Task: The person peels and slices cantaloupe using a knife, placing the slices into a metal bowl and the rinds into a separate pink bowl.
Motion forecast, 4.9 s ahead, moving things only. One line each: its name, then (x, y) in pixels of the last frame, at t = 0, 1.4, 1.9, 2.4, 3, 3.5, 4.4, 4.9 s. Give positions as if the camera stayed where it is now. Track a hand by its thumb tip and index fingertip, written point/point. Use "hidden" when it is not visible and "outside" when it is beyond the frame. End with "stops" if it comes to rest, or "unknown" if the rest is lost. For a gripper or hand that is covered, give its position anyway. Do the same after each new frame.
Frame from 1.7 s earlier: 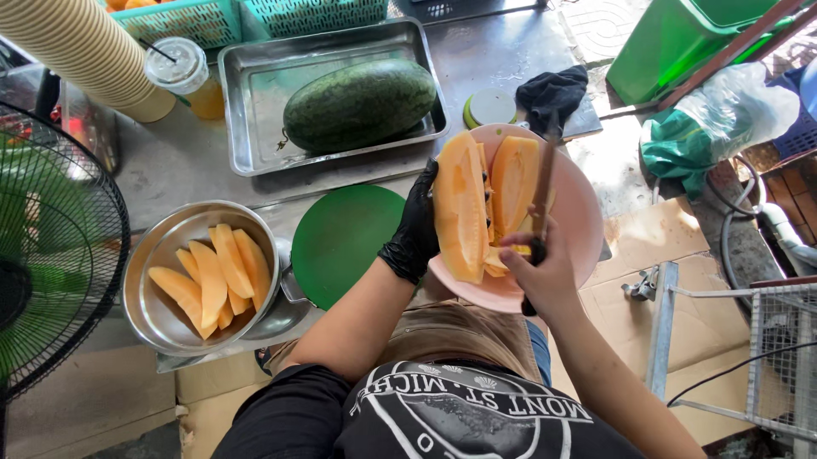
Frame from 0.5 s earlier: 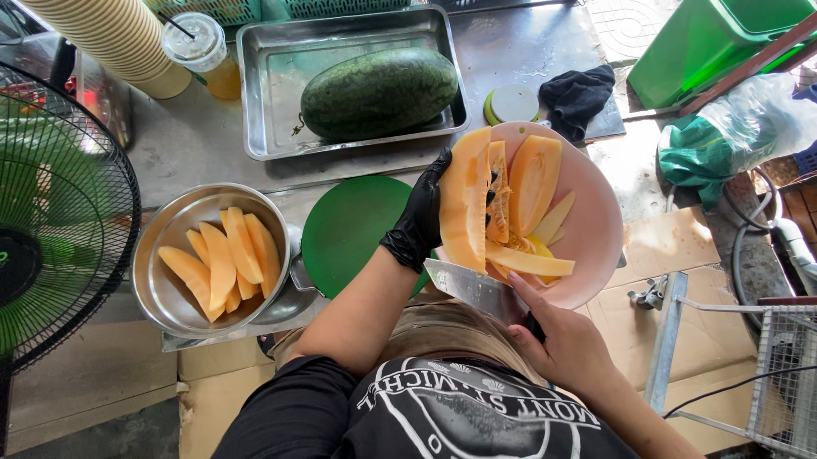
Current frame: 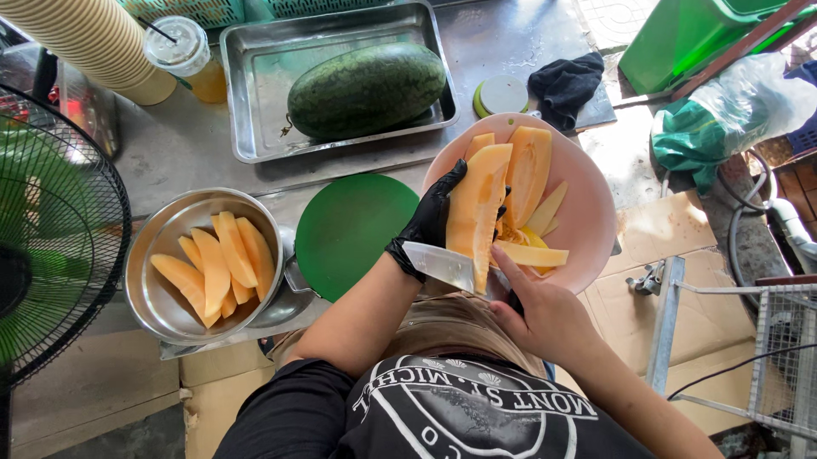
black-handled kitchen knife: (465, 274) (486, 258) (479, 258) (484, 238) (485, 235) (485, 228) (493, 192) (534, 235)
cantaloupe wedge: (476, 214) (474, 233) (474, 236) (476, 244) (474, 246) (471, 246) (478, 268) (455, 247)
left hand: (461, 164)/(487, 163) (458, 187)/(494, 196) (461, 191)/(496, 200) (462, 199)/(496, 210) (461, 199)/(494, 211) (458, 202)/(492, 213) (473, 214)/(514, 234) (445, 192)/(480, 202)
right hand: (496, 305)/(498, 245) (517, 287)/(513, 238) (508, 286)/(507, 236) (509, 270)/(514, 220) (512, 269)/(520, 214) (507, 255)/(517, 204) (533, 218)/(521, 183) (538, 254)/(540, 196)

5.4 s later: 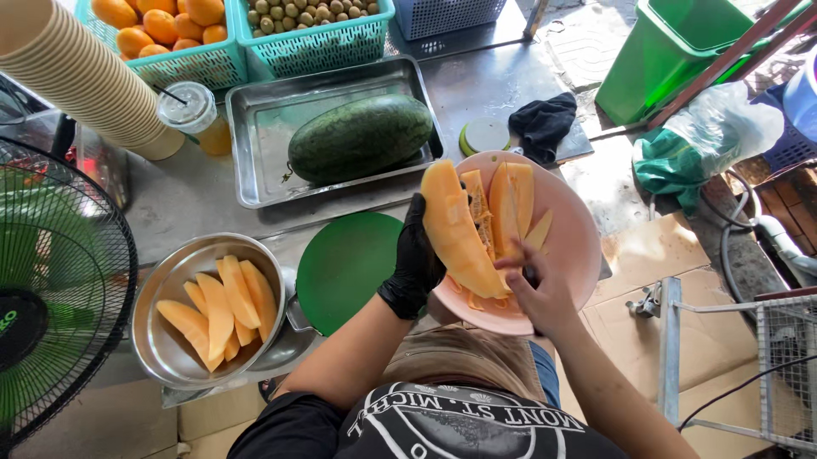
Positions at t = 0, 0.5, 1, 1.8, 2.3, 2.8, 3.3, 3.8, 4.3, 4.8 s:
black-handled kitchen knife: (523, 249) (550, 234) (509, 237) (434, 301) (433, 296) (433, 279) (444, 272) (516, 265) (470, 280) (451, 264)
cantaloupe wedge: (457, 232) (464, 240) (436, 223) (448, 224) (444, 226) (450, 235) (451, 242) (468, 255) (456, 240) (455, 249)
left hand: (418, 197)/(451, 186) (434, 204)/(465, 198) (400, 176)/(428, 180) (415, 170)/(440, 174) (411, 170)/(446, 169) (421, 179)/(446, 167) (424, 189)/(460, 195) (450, 196)/(479, 203) (431, 191)/(454, 187) (438, 191)/(463, 184)
right hand: (508, 272)/(509, 244) (516, 263)/(532, 231) (501, 267)/(509, 223) (456, 320)/(471, 257) (457, 320)/(467, 261) (462, 306)/(471, 252) (471, 297)/(474, 249) (543, 282)/(530, 328) (501, 307)/(517, 252) (474, 298)/(479, 248)

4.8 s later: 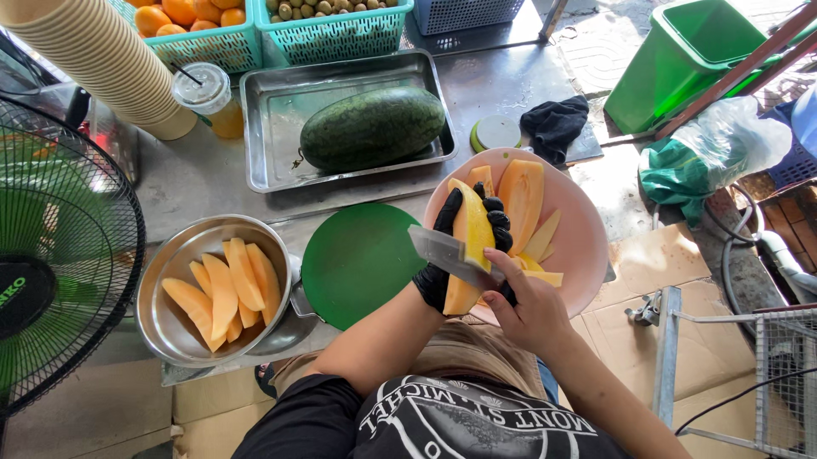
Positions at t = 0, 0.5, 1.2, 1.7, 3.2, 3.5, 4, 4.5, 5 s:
black-handled kitchen knife: (462, 261) (465, 258) (461, 268) (460, 263) (475, 247) (477, 244) (480, 240) (551, 237) (511, 257)
cantaloupe wedge: (467, 247) (465, 246) (464, 252) (462, 255) (462, 265) (467, 268) (467, 275) (465, 278) (457, 237)
left hand: (453, 189)/(478, 184) (460, 193)/(484, 186) (459, 195)/(480, 186) (470, 204)/(492, 194) (477, 285)/(492, 256) (478, 289)/(492, 255) (480, 301)/(498, 238) (469, 271)/(500, 233) (437, 196)/(469, 192)
right hand: (484, 296)/(491, 247) (486, 294)/(496, 245) (494, 307)/(504, 247) (490, 298)/(490, 250) (499, 295)/(510, 227) (502, 287)/(508, 234) (505, 280)/(510, 230) (564, 251)/(546, 277) (522, 304)/(525, 265)

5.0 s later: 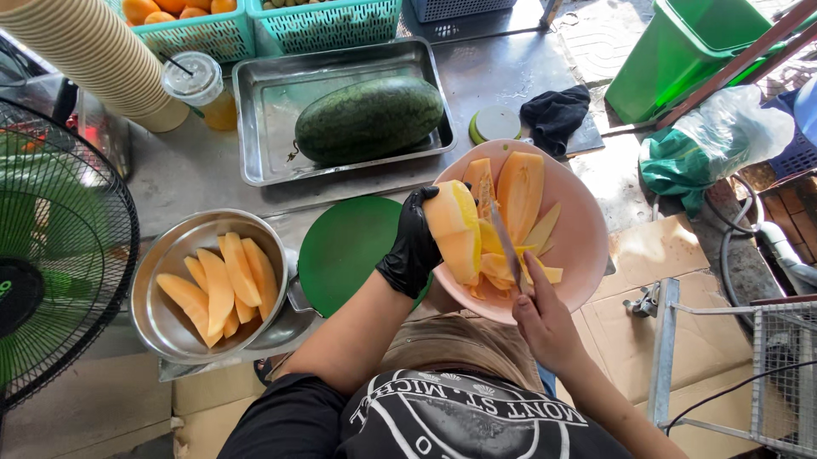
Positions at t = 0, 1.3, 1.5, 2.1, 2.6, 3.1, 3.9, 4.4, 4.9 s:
black-handled kitchen knife: (509, 252) (466, 270) (470, 266) (473, 247) (481, 238) (490, 232) (507, 220) (538, 213) (568, 241)
cantaloupe wedge: (454, 232) (470, 249) (473, 252) (477, 248) (478, 254) (478, 258) (480, 262) (450, 250) (213, 288)
left hand: (434, 190)/(467, 187) (465, 209)/(487, 210) (468, 213)/(490, 214) (464, 200)/(493, 210) (462, 212)/(489, 226) (473, 229)/(494, 231) (481, 235)/(494, 243) (450, 217)/(465, 224) (221, 261)/(180, 244)
right hand: (519, 300)/(523, 261) (495, 303)/(501, 249) (499, 302)/(504, 249) (505, 287)/(510, 232) (514, 279)/(521, 221) (519, 271)/(520, 221) (520, 255)/(519, 216) (563, 255)/(552, 220) (565, 250)/(579, 215)

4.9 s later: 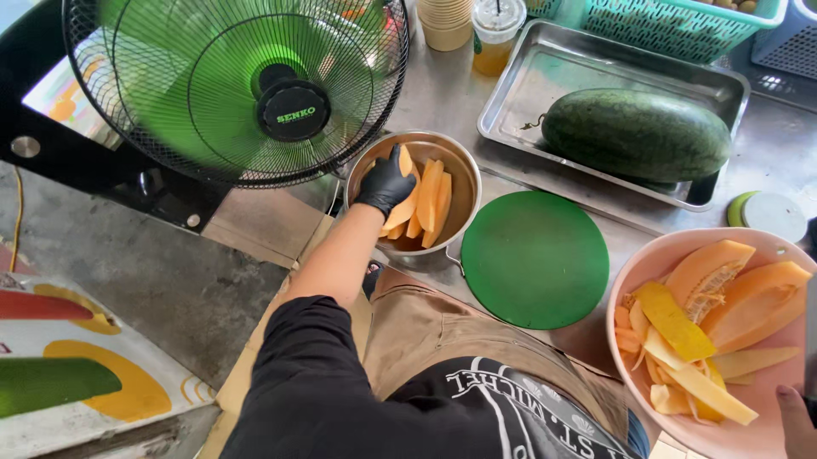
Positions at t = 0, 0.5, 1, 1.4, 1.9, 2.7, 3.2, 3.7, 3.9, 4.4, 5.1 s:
black-handled kitchen knife: (802, 382) outside outside outside (795, 434) (782, 420) (704, 389) (692, 349) (702, 337) (727, 332) (758, 361)
cantaloupe wedge: (706, 277) (706, 277) (738, 277) (696, 274) (681, 318) (777, 302) (761, 302) (760, 317) (756, 324) (742, 330) (719, 320)
left hand: (419, 174)/(399, 144) (592, 199)/(599, 181) (792, 258)/(791, 241) (750, 255)/(717, 234) (687, 303)/(669, 315) (727, 257)/(761, 283) (728, 267)/(754, 289) (728, 281)/(758, 305) (720, 290)/(750, 314) (704, 305)/(735, 325) (690, 295)/(722, 317)
right hand: (776, 386)/outside (800, 416)/outside outside outside/(810, 447) (764, 450)/(777, 439) (797, 456)/(781, 415) (700, 443)/(730, 418) (700, 406)/(721, 383) (707, 399)/(730, 382) (730, 391)/(755, 372) (739, 397)/(753, 381)

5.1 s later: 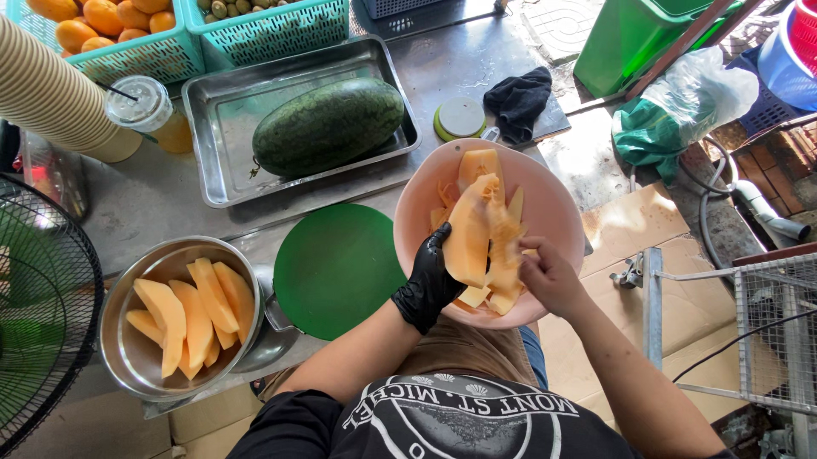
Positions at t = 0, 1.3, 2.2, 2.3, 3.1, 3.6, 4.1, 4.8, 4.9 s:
black-handled kitchen knife: (508, 236) (515, 240) (529, 269) (524, 272) (521, 267) (547, 208) (502, 226) (432, 271) (433, 270)
cantaloupe wedge: (471, 229) (474, 267) (433, 236) (433, 240) (428, 233) (462, 242) (433, 201) (444, 210) (443, 211)
left hand: (448, 224)/(476, 223) (450, 249)/(480, 254) (408, 228)/(436, 232) (408, 227)/(439, 233) (400, 222)/(438, 224) (395, 199)/(451, 219) (387, 158)/(425, 165) (396, 167)/(443, 176) (395, 168)/(441, 175)
right hand: (516, 267)/(516, 250) (531, 242)/(516, 240) (547, 259)/(520, 276) (540, 264)/(499, 276) (541, 248)/(499, 260) (511, 234)/(536, 203) (490, 280)/(535, 220) (464, 291)/(474, 241) (462, 292)/(470, 245)

